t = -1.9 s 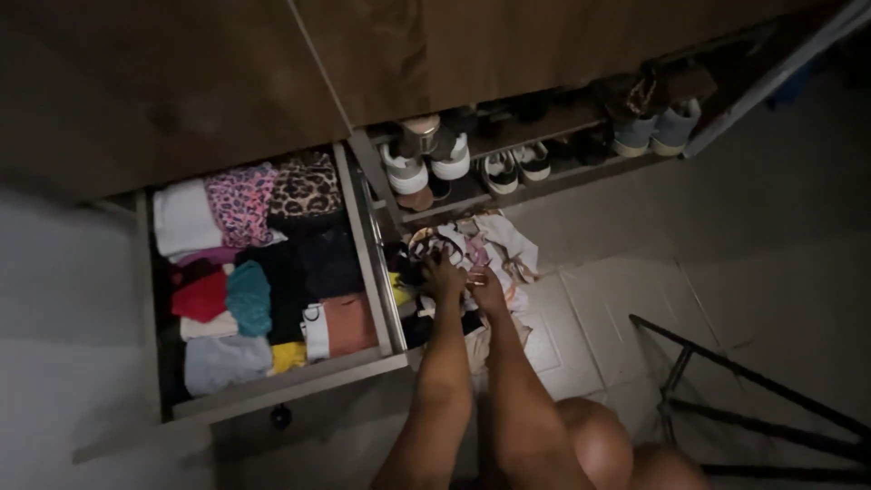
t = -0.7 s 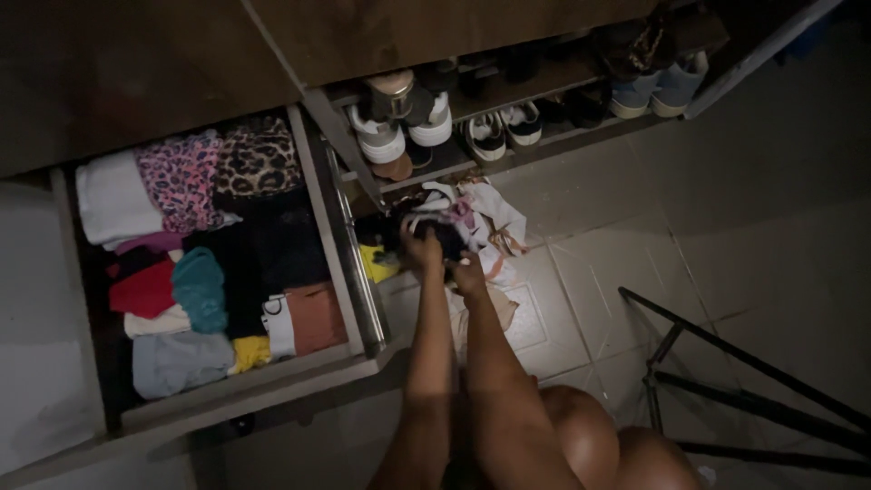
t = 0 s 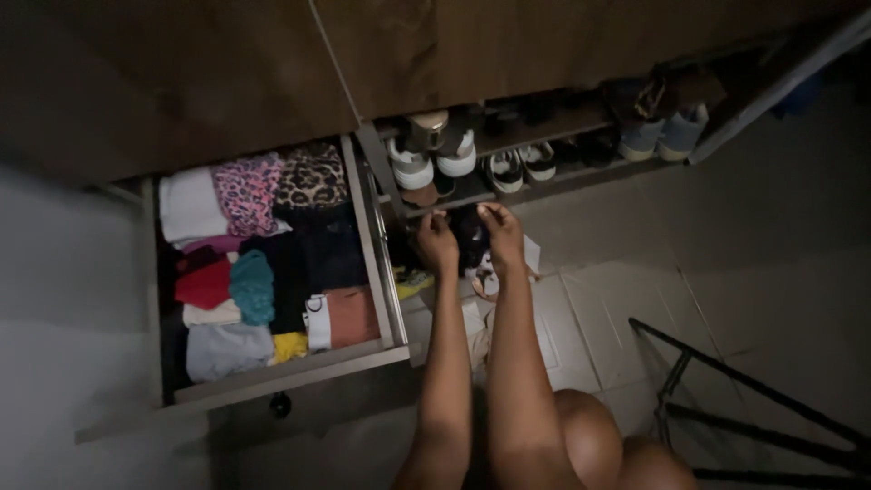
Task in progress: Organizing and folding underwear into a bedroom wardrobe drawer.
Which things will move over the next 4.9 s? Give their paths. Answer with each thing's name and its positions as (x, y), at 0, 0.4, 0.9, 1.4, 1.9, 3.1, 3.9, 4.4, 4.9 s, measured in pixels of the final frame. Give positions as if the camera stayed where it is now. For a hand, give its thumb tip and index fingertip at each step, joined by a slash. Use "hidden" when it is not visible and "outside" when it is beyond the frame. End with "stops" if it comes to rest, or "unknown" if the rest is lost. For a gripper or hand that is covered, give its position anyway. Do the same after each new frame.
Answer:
small black underwear with white lettering: (467, 229) (484, 189) (496, 170) (453, 190) (482, 189) (460, 157) (471, 216) (488, 209) (489, 206)
left hand: (437, 209)/(442, 210) (470, 186)/(465, 179) (482, 110)/(484, 96) (398, 135)/(410, 153) (455, 181)/(461, 138) (441, 149)/(437, 130) (455, 191)/(473, 148) (475, 170)/(464, 120) (484, 178)/(486, 188)
right hand: (480, 209)/(478, 206) (507, 195)/(510, 176) (518, 191)/(526, 173) (490, 188)/(493, 194) (500, 182)/(489, 157) (497, 173)/(490, 165) (474, 188)/(464, 176) (495, 166)/(502, 163) (527, 152)/(523, 170)

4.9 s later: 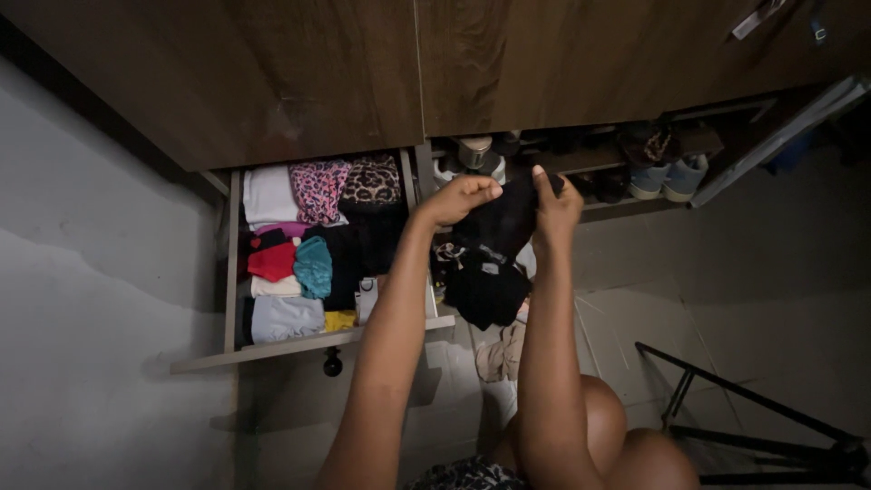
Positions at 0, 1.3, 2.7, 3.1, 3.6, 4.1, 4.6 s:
small black underwear with white lettering: (504, 215) (499, 193) (505, 185) (503, 185) (363, 215) (343, 260) (341, 279)
left hand: (500, 192)/(501, 202) (496, 182)/(503, 178) (508, 193)/(517, 159) (500, 203)/(506, 166) (371, 234)/(372, 193) (337, 241)/(332, 226) (348, 245)/(352, 241)
right hand: (539, 168)/(535, 184) (541, 173)/(542, 177) (510, 186)/(511, 172) (519, 185)/(520, 168) (376, 210)/(380, 199) (356, 253)/(360, 235) (354, 275)/(345, 251)

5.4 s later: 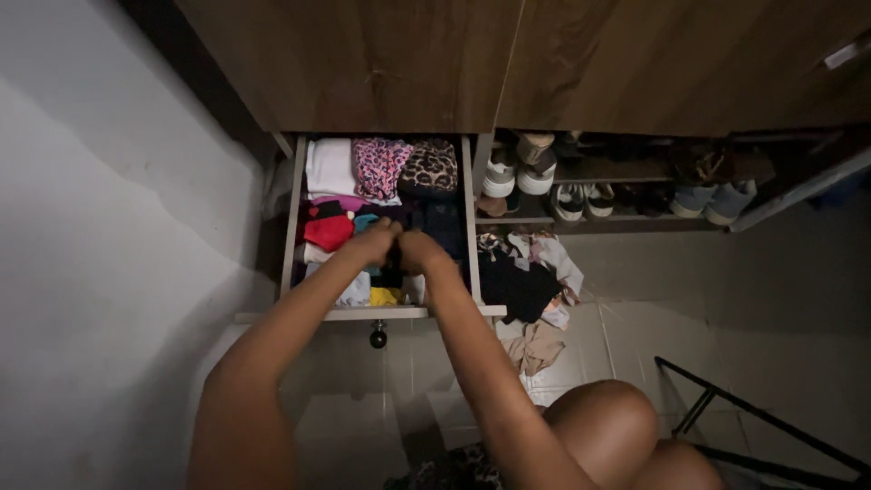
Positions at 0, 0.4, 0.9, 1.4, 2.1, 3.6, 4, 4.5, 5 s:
small black underwear with white lettering: (392, 256) (392, 257) (419, 243) stops
black boxer-style shorts: (517, 286) (517, 286) (517, 286) (517, 286) (529, 289) (623, 221) (661, 196) (705, 197) (649, 193)
light grey underwear: hidden hidden hidden hidden (530, 253) (557, 208) (566, 190) (603, 172) (609, 288)
left hand: (383, 258)/(400, 231) (378, 262)/(392, 243) (419, 229)/(437, 206) (587, 256)/(580, 244) (525, 286)/(518, 283) (537, 191)/(539, 173) (510, 156)/(511, 158) (485, 140)/(477, 129) (550, 217)/(554, 198)
right hand: (406, 257)/(402, 249) (402, 253)/(388, 236) (422, 219)/(422, 209) (575, 231)/(577, 227) (531, 301)/(534, 297) (653, 207)/(637, 187) (696, 205)/(670, 175) (760, 193)/(729, 171) (742, 197)/(716, 165)

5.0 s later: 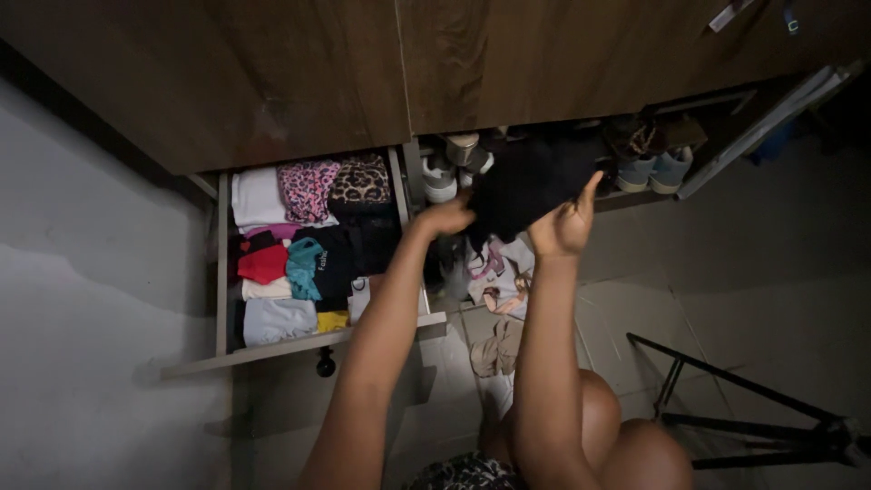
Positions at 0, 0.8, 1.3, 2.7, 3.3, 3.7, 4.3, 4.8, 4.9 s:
black boxer-style shorts: (533, 181) (475, 216) (456, 188) (503, 206) (508, 220) (487, 199) (513, 208) (578, 208) (577, 208)
left hand: (473, 215)/(475, 196) (449, 172)/(437, 128) (449, 162)/(445, 144) (464, 167)/(453, 198) (427, 193)/(423, 169) (438, 177)/(415, 162) (434, 186)/(410, 161) (459, 198)/(443, 174) (489, 207)/(469, 176)
right hand: (601, 173)/(571, 148) (500, 195)/(502, 191) (452, 188)/(477, 158) (559, 92)/(560, 99) (577, 155)/(577, 147) (555, 171)/(577, 127) (594, 149)/(594, 146) (616, 150)/(608, 126) (578, 145)/(576, 132)

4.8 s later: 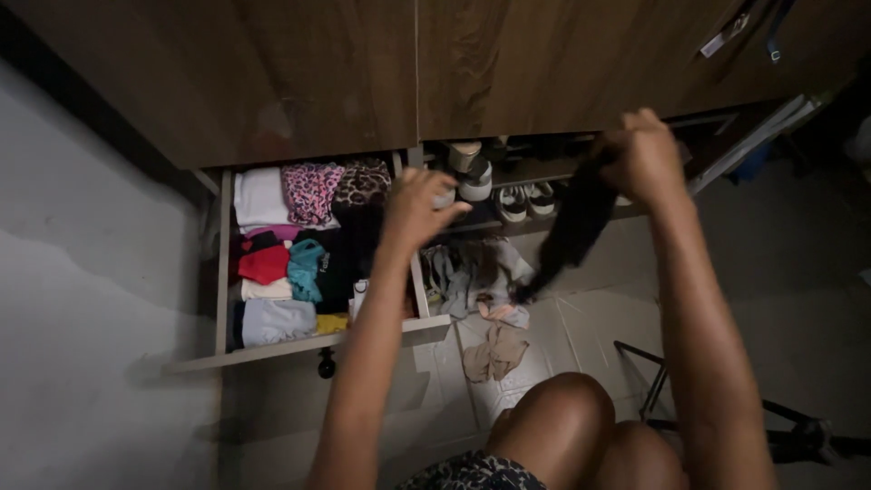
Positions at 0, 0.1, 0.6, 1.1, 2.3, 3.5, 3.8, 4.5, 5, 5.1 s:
black boxer-style shorts: (578, 218) (578, 218) (478, 226) (493, 195) (489, 204) (466, 233) (466, 241) (497, 228) (479, 227) (474, 225)
left hand: (463, 205)/(448, 182) (492, 215)/(474, 185) (482, 206)/(478, 187) (427, 187)/(414, 188) (365, 167)/(368, 164) (445, 185)/(460, 186) (460, 192)/(465, 182) (475, 223)/(461, 199) (451, 215)/(435, 196) (446, 209)/(433, 189)
right hand: (612, 165)/(606, 143) (577, 159)/(576, 146) (511, 167)/(506, 155) (528, 124)/(542, 109) (604, 139)/(610, 132) (457, 195)/(477, 186) (475, 196)/(481, 189) (538, 184)/(541, 173) stops

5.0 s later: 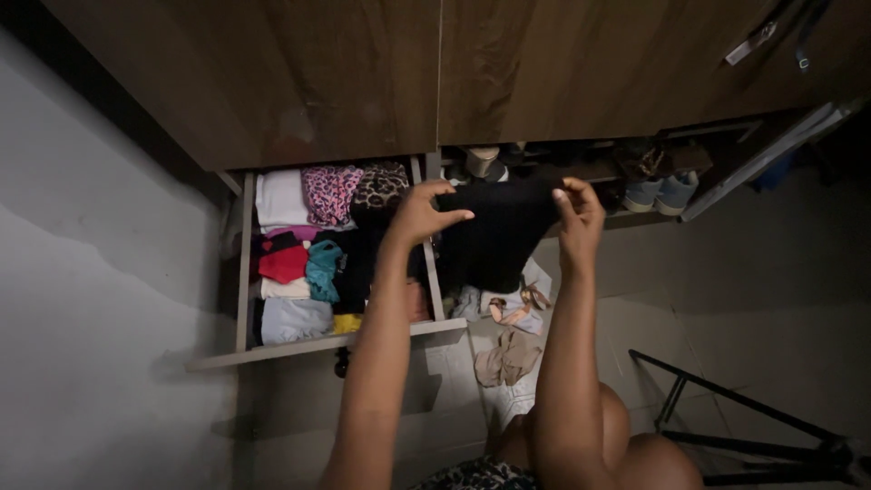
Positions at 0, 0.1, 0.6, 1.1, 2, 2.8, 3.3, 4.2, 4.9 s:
black boxer-style shorts: (497, 229) (493, 227) (488, 227) (484, 231) (467, 229) (481, 236) (468, 221) (477, 227) (462, 209)
left hand: (470, 216)/(454, 197) (465, 211)/(453, 191) (452, 195)/(449, 185) (444, 182)/(450, 181) (470, 182)/(466, 179) (481, 203)/(485, 207) (439, 169)/(455, 179) (476, 218)/(476, 206) (447, 196)/(457, 169)
right hand: (558, 190)/(564, 180) (557, 192)/(561, 182) (549, 193)/(550, 186) (544, 194)/(542, 189) (489, 184)/(502, 177) (514, 183)/(523, 172) (479, 228)/(476, 236) (510, 203)/(506, 209) (520, 209)/(470, 191)

